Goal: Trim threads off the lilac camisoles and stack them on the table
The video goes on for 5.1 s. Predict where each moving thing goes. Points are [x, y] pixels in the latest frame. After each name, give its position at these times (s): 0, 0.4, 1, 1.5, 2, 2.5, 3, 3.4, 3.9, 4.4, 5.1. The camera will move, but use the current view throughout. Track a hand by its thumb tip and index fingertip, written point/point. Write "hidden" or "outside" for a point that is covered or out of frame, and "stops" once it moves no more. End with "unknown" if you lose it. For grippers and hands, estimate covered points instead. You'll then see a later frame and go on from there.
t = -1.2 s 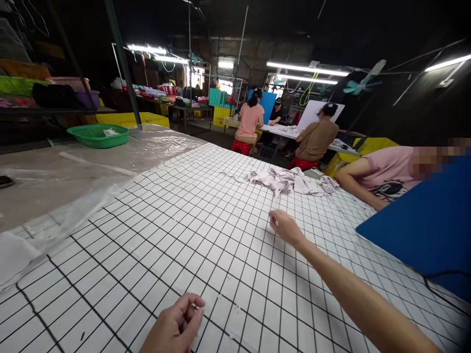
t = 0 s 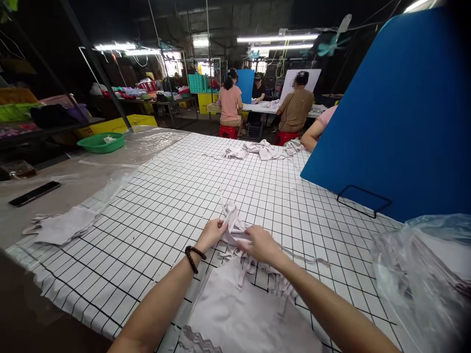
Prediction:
lilac camisole: [234, 227] [235, 227] [246, 228] [250, 235] [255, 236] [268, 210] [276, 193] [282, 175] [285, 192] [286, 211] [259, 315]
left hand: [228, 224]/[226, 226] [230, 222]/[231, 224] [253, 244]/[253, 238] [255, 206]/[253, 218] [264, 196]/[261, 212] [245, 230]/[241, 229] [236, 197]/[226, 197] [244, 172]/[239, 168] [245, 173]/[247, 161] [239, 185]/[242, 181] [212, 288]/[219, 284]
right hand: [240, 240]/[244, 236] [265, 221]/[264, 224] [256, 216]/[258, 221] [268, 209]/[270, 205] [262, 212]/[257, 207] [298, 178]/[295, 182] [330, 163]/[327, 169] [337, 144]/[340, 148] [334, 191]/[333, 189] [347, 209]/[343, 208] outside

